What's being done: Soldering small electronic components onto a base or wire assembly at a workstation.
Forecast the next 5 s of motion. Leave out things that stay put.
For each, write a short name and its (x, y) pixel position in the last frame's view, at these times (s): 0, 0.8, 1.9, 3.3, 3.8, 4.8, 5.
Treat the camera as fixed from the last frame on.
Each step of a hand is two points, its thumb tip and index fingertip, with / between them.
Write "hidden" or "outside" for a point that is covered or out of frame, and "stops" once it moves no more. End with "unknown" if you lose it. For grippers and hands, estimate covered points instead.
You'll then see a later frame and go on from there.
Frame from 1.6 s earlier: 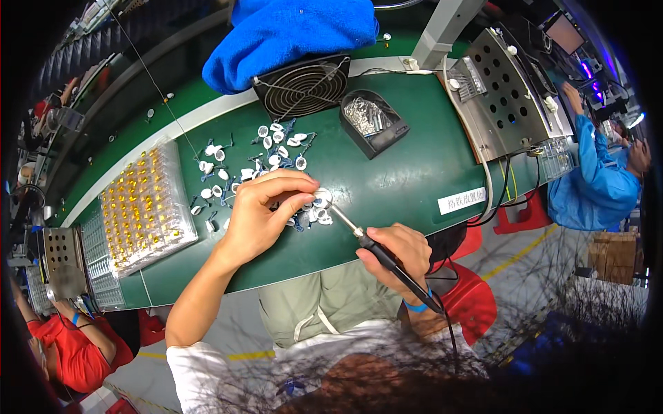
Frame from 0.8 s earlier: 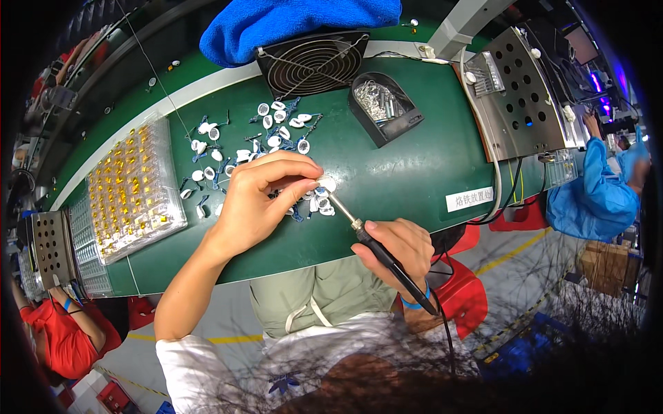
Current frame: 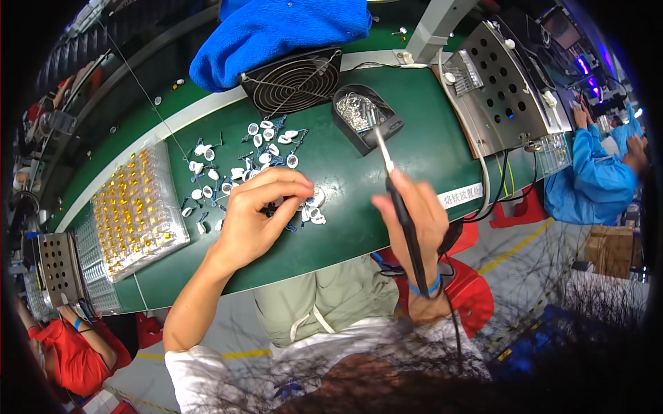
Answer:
black soldering iron: (402, 212) (379, 254) (376, 254) (388, 210) (390, 212) (368, 224) (350, 232)
white earbud shell with blue circuit: (314, 198) (315, 199) (316, 200) (208, 77) (170, 94) hidden hidden
left hand: (297, 197)/(308, 192) (300, 203)/(305, 191) (301, 202)/(309, 191) (196, 93)/(204, 82) (150, 96)/(157, 83) (299, 206)/(302, 199) (298, 207)/(302, 198)
right hand: (372, 203)/(388, 174) (348, 252)/(365, 228) (348, 255)/(364, 231) (366, 208)/(372, 181) (370, 212)/(381, 187) (341, 212)/(346, 205) (329, 218)/(328, 212)

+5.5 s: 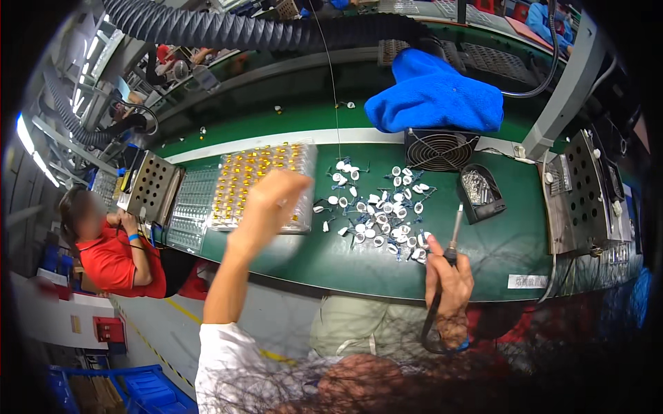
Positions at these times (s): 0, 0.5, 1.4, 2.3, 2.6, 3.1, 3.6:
black soldering iron: (443, 274) (449, 274) (459, 271) (456, 309) (446, 308) stops
left hand: (307, 195)/(311, 186) (272, 182)/(281, 174) (407, 230)/(413, 220) (412, 243)/(417, 237) stops
right hand: (430, 261)/(431, 256) (432, 261)/(438, 258) (429, 261)/(452, 241) (440, 296)/(456, 278) (433, 294)/(446, 279) stops

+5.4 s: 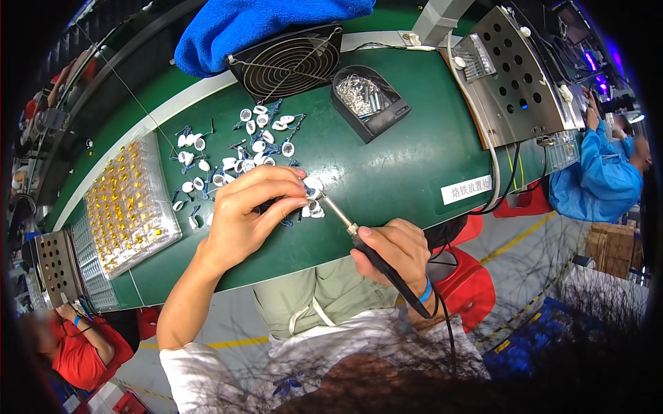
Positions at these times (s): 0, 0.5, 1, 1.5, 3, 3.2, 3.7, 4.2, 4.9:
black soldering iron: (376, 260) (383, 256) (378, 255) (377, 255) (393, 201) (379, 205) (386, 215) (367, 220) (351, 227)
white earbud shell with blue circuit: hidden (312, 190) (313, 189) (314, 190) (155, 123) (162, 92) hidden hidden hidden
small yellow button battery: hidden hidden (308, 184) hidden hidden (155, 88) hidden hidden hidden
right hand: (352, 248)/(360, 228) (356, 250)/(368, 225) (353, 246)/(361, 224) (352, 247)/(361, 222) (371, 194)/(381, 162) (355, 199)/(365, 170) (357, 208)/(370, 181) (340, 207)/(340, 197) (331, 210)/(317, 196)

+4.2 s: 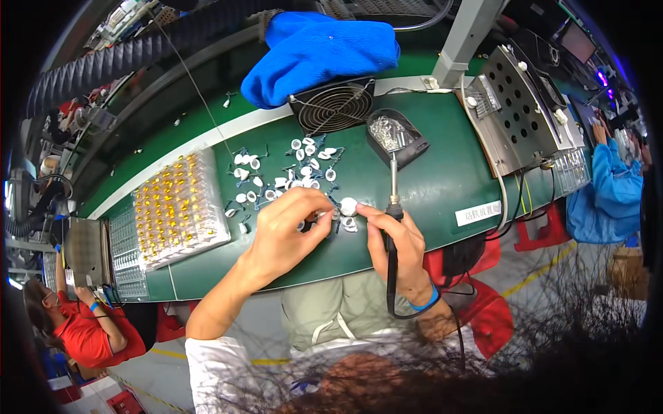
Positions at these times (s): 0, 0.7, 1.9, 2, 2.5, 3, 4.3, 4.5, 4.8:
black soldering iron: (393, 238) (379, 245) (413, 269) (411, 269) (400, 267) stops
left hand: (323, 214)/(325, 207) (274, 221)/(280, 209) (324, 199)/(328, 192) (331, 206)/(334, 199) (338, 212)/(341, 205) (339, 213)/(341, 206) (339, 211)/(341, 199) stops
right hand: (371, 228)/(372, 217) (362, 230)/(352, 217) (388, 271)/(400, 235) (385, 266)/(399, 237) (375, 261)/(388, 240) (375, 261)/(389, 240) unknown

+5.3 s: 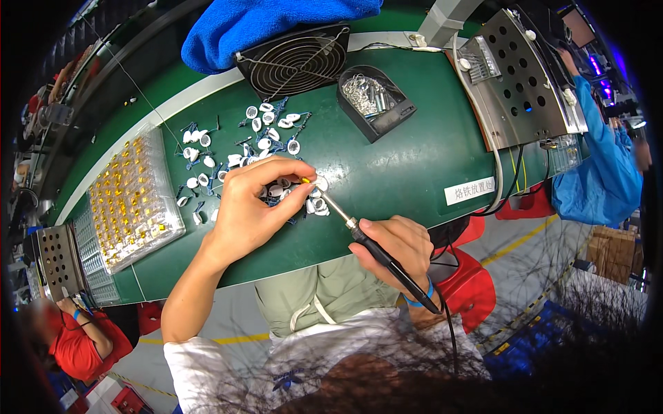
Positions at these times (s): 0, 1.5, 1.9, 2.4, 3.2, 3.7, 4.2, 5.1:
black soldering iron: (379, 252) (381, 252) (381, 252) (384, 252) (399, 184) (393, 208) (397, 210) (379, 220)
white earbud shell with blue circuit: hidden (317, 189) (316, 190) (317, 192) (206, 164) (167, 75) (167, 75) hidden
white earbud shell with blue circuit: hidden hidden hidden hidden hidden (121, 113) (125, 100) (315, 182)
small yellow button battery: hidden (307, 185) (306, 186) (308, 186) (203, 119) (161, 93) (161, 93) hidden
right hand: (352, 245)/(364, 222) (354, 245)/(365, 220) (353, 245)/(366, 220) (354, 246)/(367, 221) (380, 181)/(386, 146) (366, 203)/(373, 177) (375, 204)/(383, 181) (350, 202)/(352, 183)

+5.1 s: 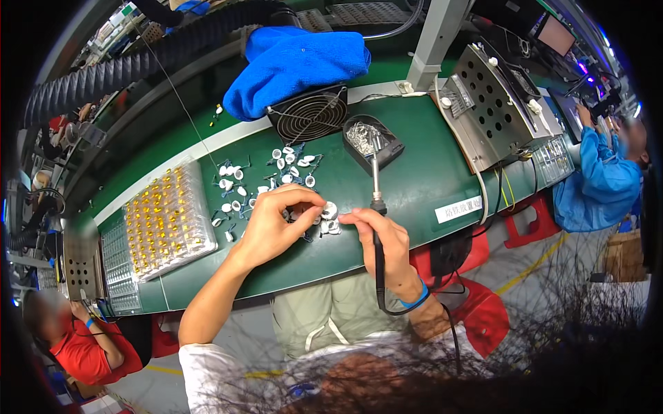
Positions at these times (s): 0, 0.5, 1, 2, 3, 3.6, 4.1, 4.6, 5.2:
black soldering iron: (378, 236) (357, 241) (367, 238) (401, 250) (398, 253) (381, 263) (380, 262) (384, 262) (390, 261)
left hand: (316, 213)/(320, 205) (282, 214)/(286, 201) (175, 224)/(181, 208) (297, 202)/(300, 191) (315, 208)/(320, 201) unknown
right hand: (355, 224)/(354, 206) (342, 233)/(333, 220) (340, 235)/(341, 218) (374, 241)/(382, 217) (376, 259)/(386, 219) (357, 258)/(368, 237) (357, 258)/(367, 238) (361, 259)/(373, 238) (368, 254)/(376, 233)

